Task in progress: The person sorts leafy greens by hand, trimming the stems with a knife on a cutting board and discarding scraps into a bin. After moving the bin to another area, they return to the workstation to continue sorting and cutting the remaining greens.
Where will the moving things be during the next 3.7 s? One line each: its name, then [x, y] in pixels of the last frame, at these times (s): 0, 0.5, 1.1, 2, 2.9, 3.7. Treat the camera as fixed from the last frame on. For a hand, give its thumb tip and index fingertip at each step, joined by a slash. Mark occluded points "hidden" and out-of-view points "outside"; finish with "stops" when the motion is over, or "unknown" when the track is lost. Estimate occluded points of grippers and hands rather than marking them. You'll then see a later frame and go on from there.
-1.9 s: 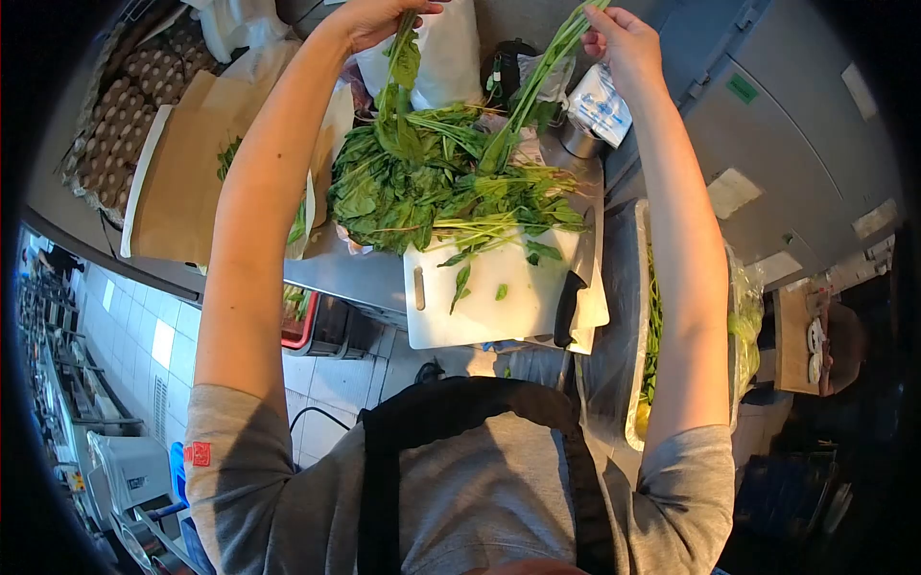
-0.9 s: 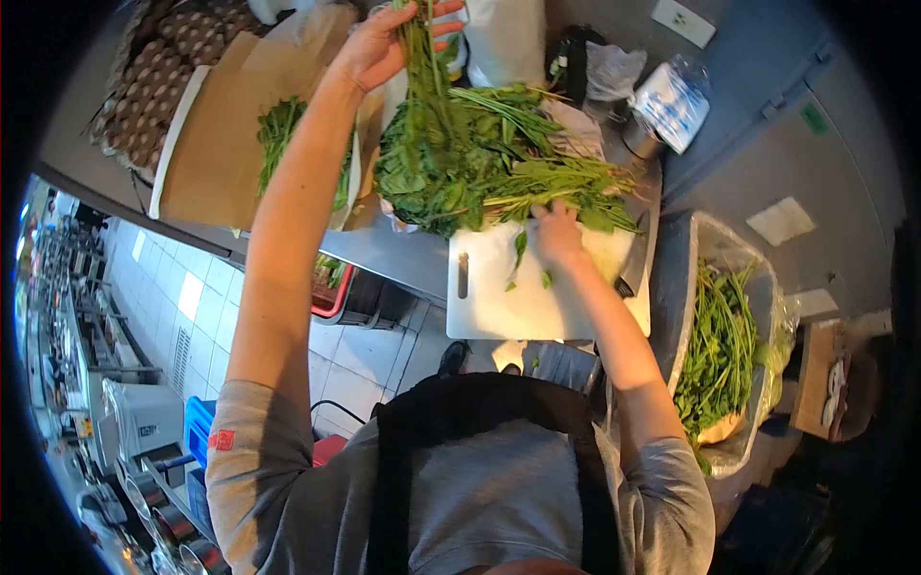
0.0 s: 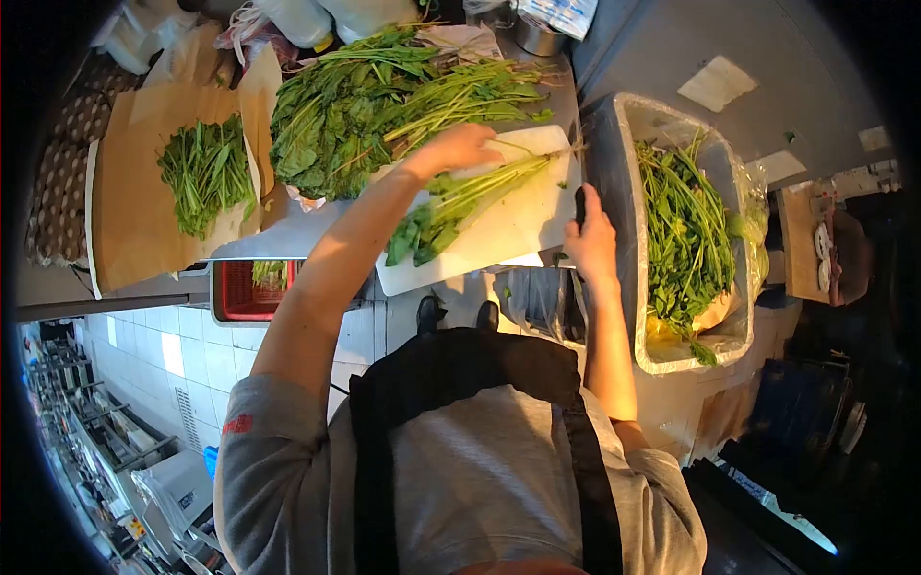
black-handled kitchen knife: [580, 175] [609, 228] [568, 232] [579, 243] [618, 270] [614, 215]
leafy green stalk with root: hidden [449, 123] [426, 132] [471, 138] [707, 105] [441, 180]
left hand: [492, 149]/[483, 142] [424, 146]/[430, 141] [457, 105]/[456, 106] [493, 147]/[483, 134] [691, 104]/[689, 88] [451, 143]/[456, 137]
right hand: [574, 223]/[588, 185] [609, 274]/[625, 234] [576, 289]/[585, 251] [578, 295]/[591, 259] [590, 326]/[605, 290] [616, 267]/[628, 231]

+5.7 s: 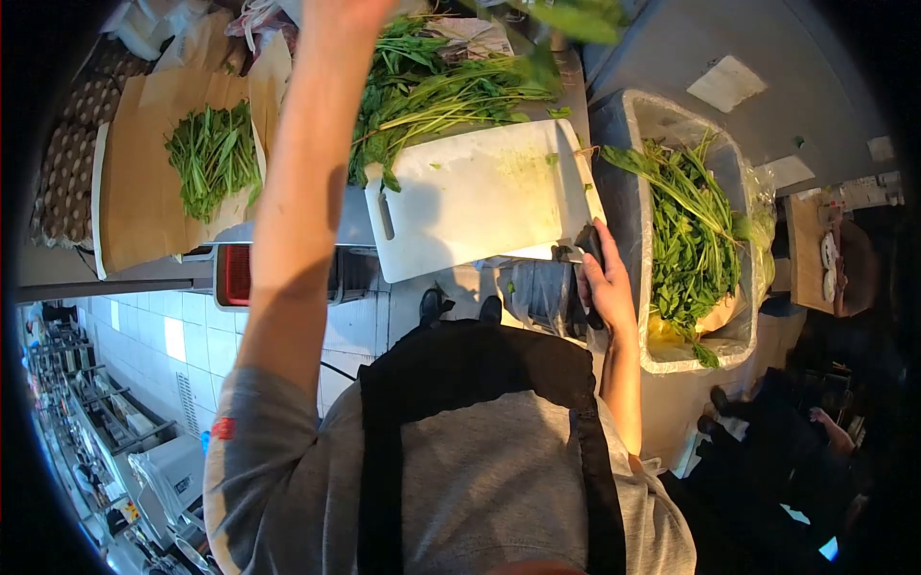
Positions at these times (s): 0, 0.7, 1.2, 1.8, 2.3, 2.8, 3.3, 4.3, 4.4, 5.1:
black-handled kitchen knife: hidden [495, 205] [476, 187] [471, 183] [476, 185] [559, 179] [570, 183] [652, 203] [710, 219] [624, 208]
leafy green stalk with root: hidden [425, 179] [228, 146] [183, 145] [195, 138] hidden hidden hidden hidden hidden
cut green leaf tips: hidden [503, 179] [503, 179] [503, 179] [503, 179] [503, 179] [504, 182] [638, 159] hidden hidden

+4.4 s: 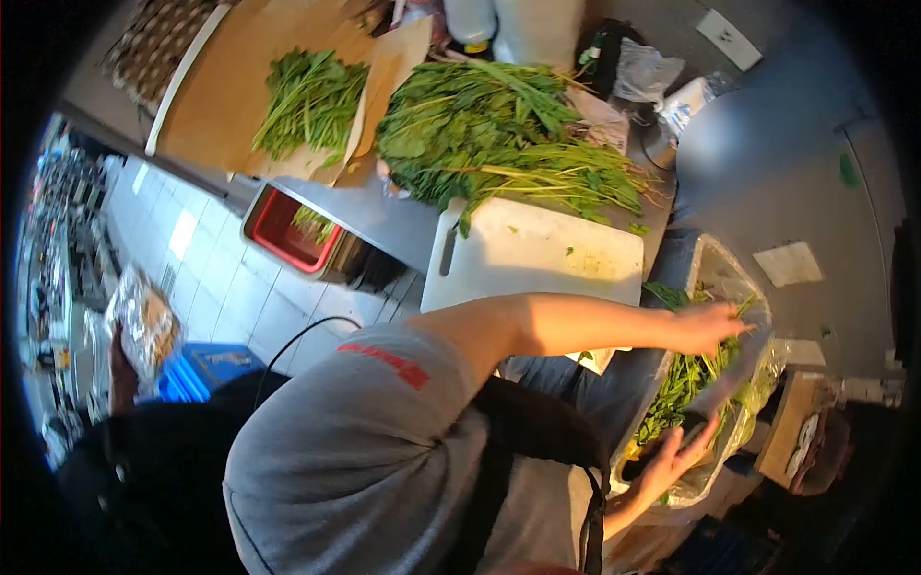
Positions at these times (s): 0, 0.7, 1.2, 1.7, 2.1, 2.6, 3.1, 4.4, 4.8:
black-handled kitchen knife: [722, 388] [655, 352] [600, 314] [599, 323] [601, 322] [603, 311] [563, 258] [567, 258] [557, 249]
small green leaf sprig: hidden hidden hidden hidden hidden hidden hidden [292, 34] [351, 8]
left hand: [719, 351]/[742, 320] [541, 342]/[568, 280] [533, 343]/[565, 277] [535, 332]/[565, 277] [540, 336]/[567, 284] [291, 109]/[289, 106] [277, 116]/[273, 104] [287, 32]/[282, 33] [339, 9]/[344, 11]
right hand: [680, 428]/[715, 416] [641, 378]/[667, 353] [595, 364]/[622, 335] [594, 374]/[623, 344] [593, 373]/[624, 343] [584, 345]/[608, 335] [543, 294]/[576, 285] [545, 296]/[576, 287] [533, 293]/[566, 276]

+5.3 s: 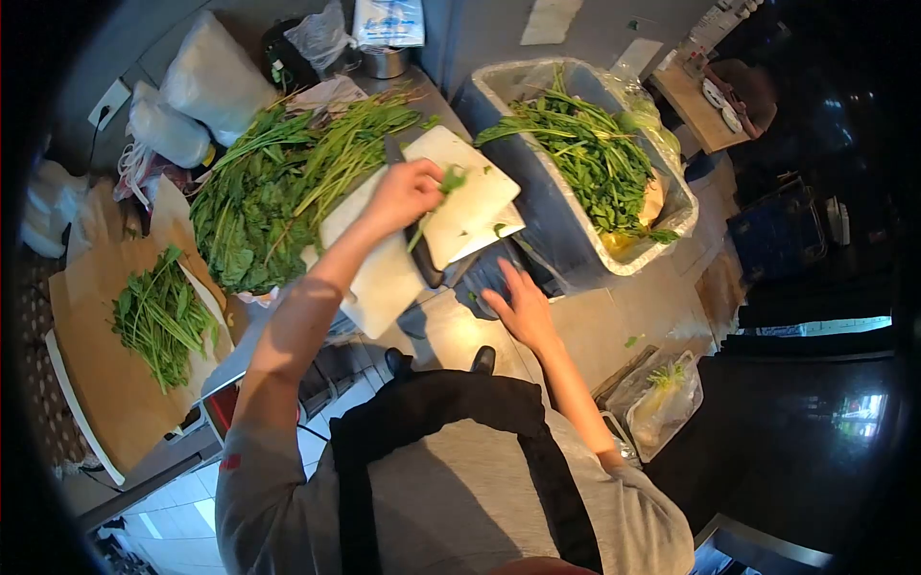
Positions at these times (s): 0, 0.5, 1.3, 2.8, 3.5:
black curtain panel: hidden hidden hidden [842, 322] [862, 311]
left hand: [436, 197]/[439, 184] [570, 142]/[559, 122] [660, 137]/[670, 128] [793, 267]/[792, 265] [822, 246]/[824, 245]
right hand: [486, 295]/[505, 260] [597, 369]/[604, 354] [556, 463]/[556, 464] [694, 411]/[689, 416] [839, 324]/[838, 330]

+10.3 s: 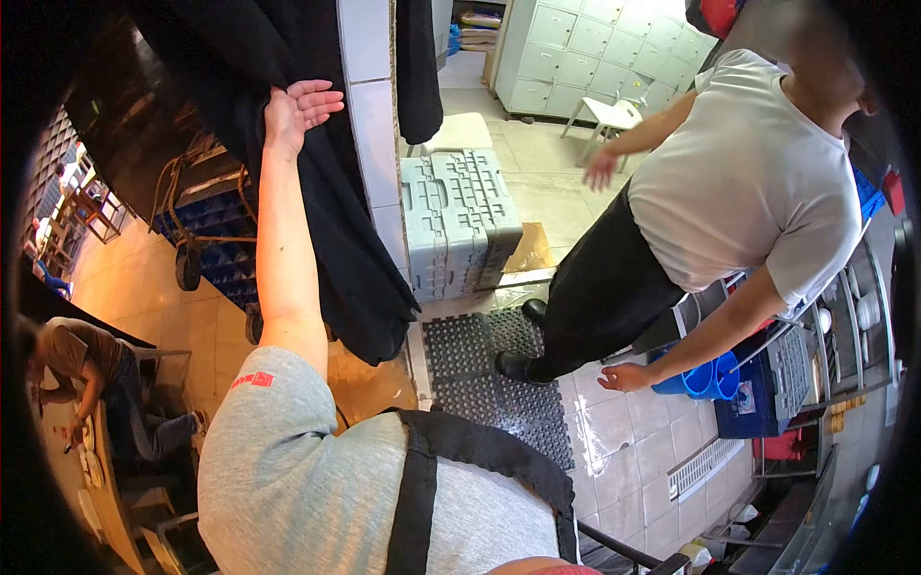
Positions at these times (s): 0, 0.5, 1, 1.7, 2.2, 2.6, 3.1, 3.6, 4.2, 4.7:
black curtain panel: hidden hidden hidden [248, 207] [240, 175] [232, 172] [333, 247] [395, 168] [268, 236] [154, 328]

